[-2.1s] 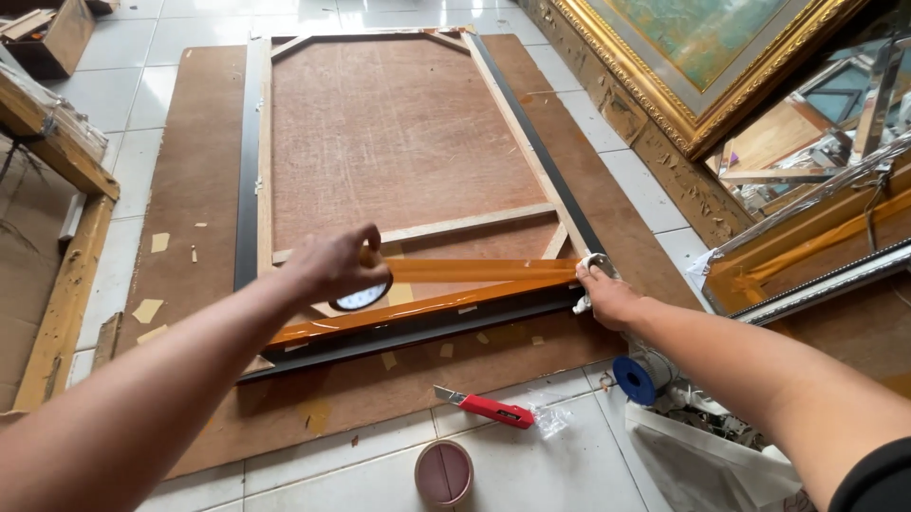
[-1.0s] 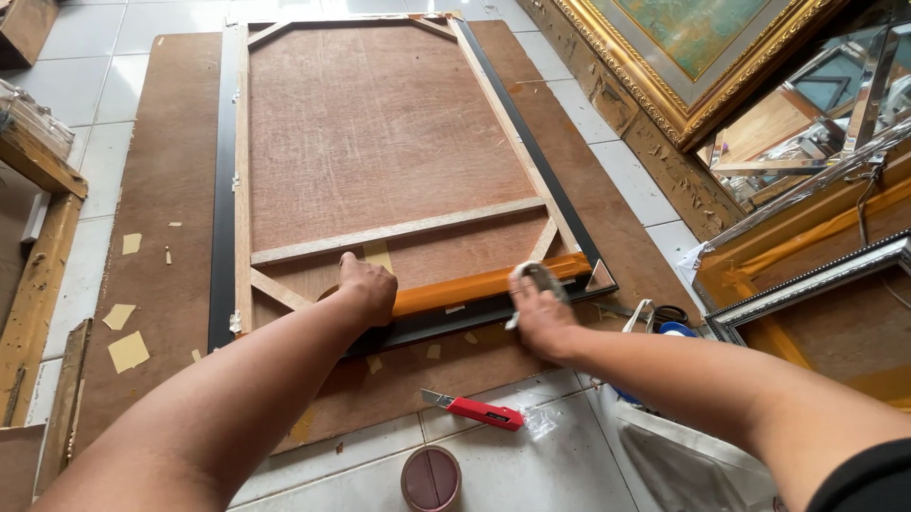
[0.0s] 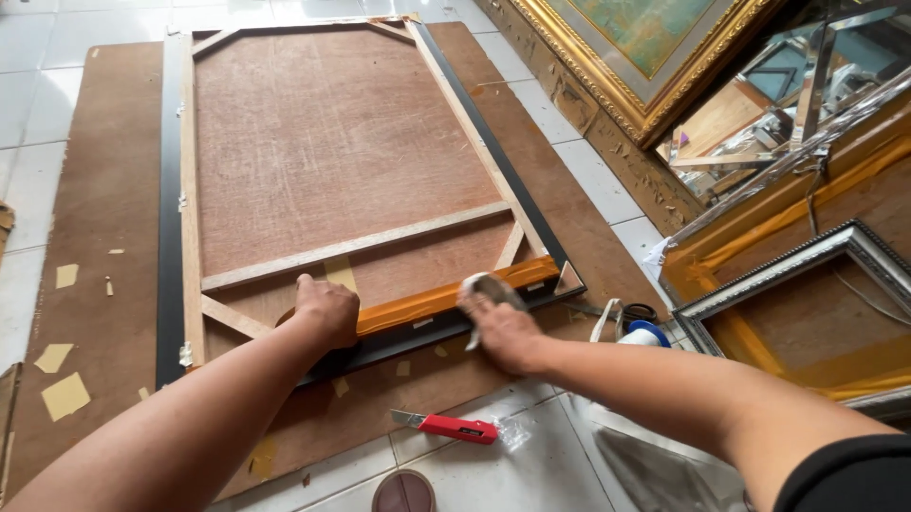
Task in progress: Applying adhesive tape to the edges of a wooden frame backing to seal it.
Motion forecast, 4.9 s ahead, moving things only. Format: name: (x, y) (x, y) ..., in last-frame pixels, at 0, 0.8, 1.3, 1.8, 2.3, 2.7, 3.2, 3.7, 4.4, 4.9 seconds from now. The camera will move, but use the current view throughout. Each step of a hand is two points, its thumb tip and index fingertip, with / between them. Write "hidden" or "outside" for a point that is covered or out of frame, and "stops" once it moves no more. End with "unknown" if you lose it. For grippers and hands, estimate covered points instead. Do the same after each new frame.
brown packing tape roll: (316, 324) (317, 333) (50, 405) (39, 415) (63, 413) (79, 415) (66, 419) (34, 418) (49, 424) (104, 416)
off-white cloth rag: (490, 299) (471, 302) (461, 303) (434, 314) (368, 336) (237, 372) (432, 299) (299, 350) (215, 454) outside
left hand: (350, 328)/(337, 313) (345, 334)/(341, 299) (103, 386)/(122, 339) (143, 388)/(138, 361) (150, 393)/(153, 363) (159, 389)/(156, 361) (166, 384)/(147, 357) (146, 388)/(127, 357) (156, 384)/(138, 348) (177, 386)/(166, 345)
right hand: (497, 326)/(470, 294) (487, 324)/(456, 295) (471, 331)/(438, 299) (449, 341)/(408, 309) (382, 361)/(338, 333) (240, 397)/(199, 379) (448, 328)/(410, 305) (319, 380)/(268, 365) (240, 461)/(178, 436) (433, 457)/(438, 418)

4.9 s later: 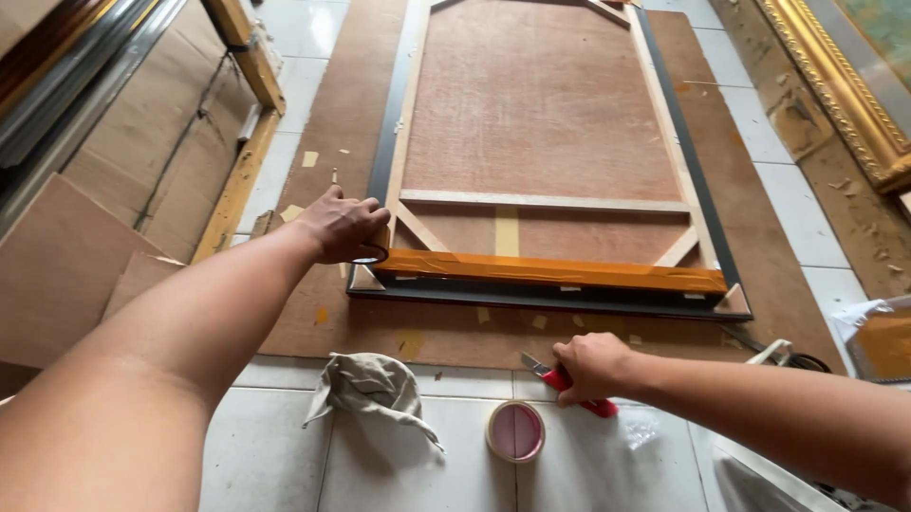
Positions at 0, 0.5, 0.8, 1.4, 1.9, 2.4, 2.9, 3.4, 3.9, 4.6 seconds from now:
brown packing tape roll: (367, 249) (346, 243) (329, 231) (323, 208) (311, 283) (274, 275) stops
red utility knife: (568, 385) (485, 312) (418, 288) (403, 282) (424, 301) (393, 277) (387, 278) (389, 279) (405, 286) (477, 243)
left hand: (379, 260)/(380, 225) (374, 256)/(376, 222) (372, 259)/(375, 225) (378, 255)/(379, 220) (344, 328)/(343, 289) (362, 257)/(364, 244) (339, 269)/(383, 251) (341, 269)/(385, 250) (351, 268)/(375, 232) (422, 265)/(437, 244)
right hand: (560, 401)/(571, 371) (475, 306)/(485, 317) (408, 277)/(422, 291) (397, 276)/(408, 290) (407, 294)/(414, 302) (385, 242)/(379, 276) (378, 246)/(374, 277) (379, 247)/(377, 275) (390, 256)/(390, 289) (461, 244)/(474, 263)

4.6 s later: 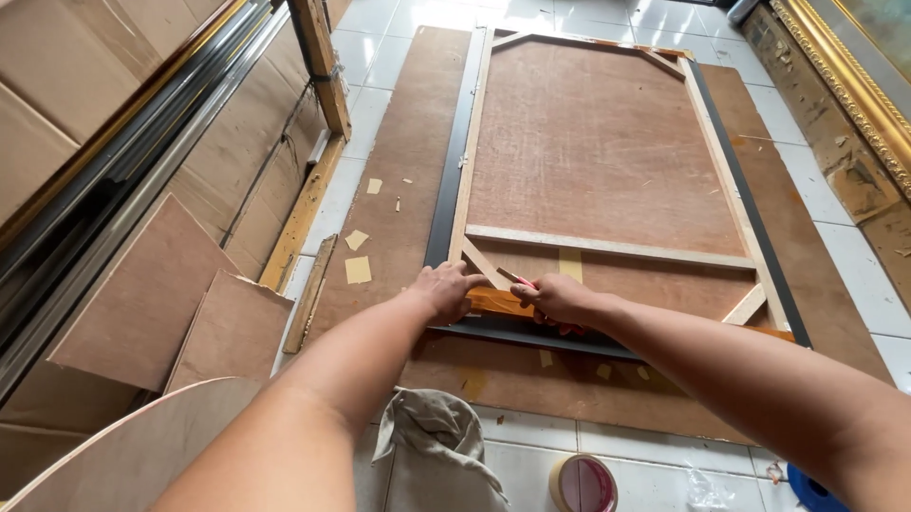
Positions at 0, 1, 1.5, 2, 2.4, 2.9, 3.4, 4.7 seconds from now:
red utility knife: (532, 290) (527, 299) (526, 301) (531, 310) (553, 301) (559, 302) (551, 299) (525, 342)
left hand: (469, 305)/(484, 285) (472, 312)/(484, 286) (478, 319)/(488, 293) (479, 322)/(486, 297) (480, 321)/(482, 300) (466, 312)/(462, 301) (484, 317)/(489, 300) (491, 315)/(501, 300)
right hand: (514, 289)/(523, 308) (514, 300)/(529, 320) (511, 303)/(529, 321) (518, 311)/(538, 332) (539, 303)/(554, 325) (546, 304)/(561, 327) (538, 300)/(552, 323) (533, 305)/(518, 323)

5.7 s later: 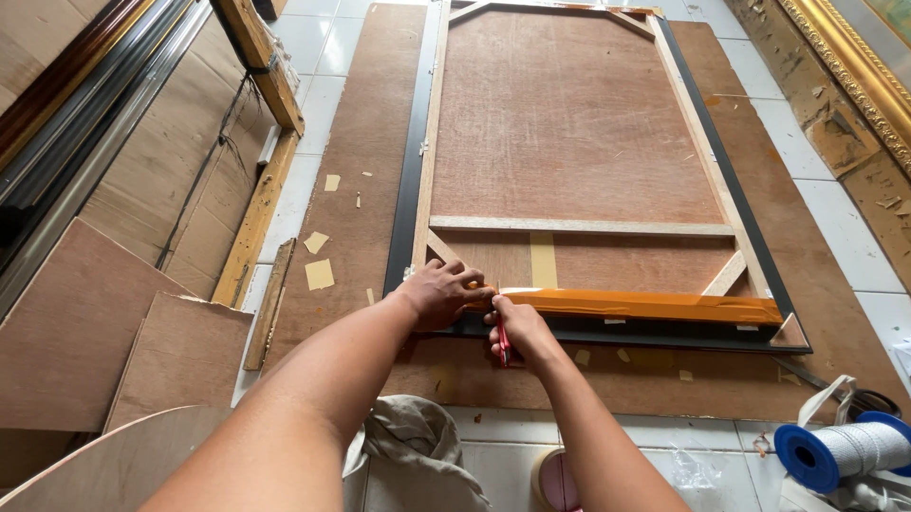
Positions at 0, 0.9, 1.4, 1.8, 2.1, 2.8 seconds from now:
red utility knife: (503, 334) (671, 234) (752, 349) (729, 340) (726, 341) (740, 351)
left hand: (459, 308)/(489, 292) (489, 356)/(527, 325) (589, 372)/(621, 328) (615, 369)/(650, 327) stops
right hand: (494, 301)/(484, 320) (656, 223)/(656, 252) (730, 325)/(729, 349) (707, 324)/(713, 351) (704, 324)/(714, 351) (731, 324)/(722, 348)

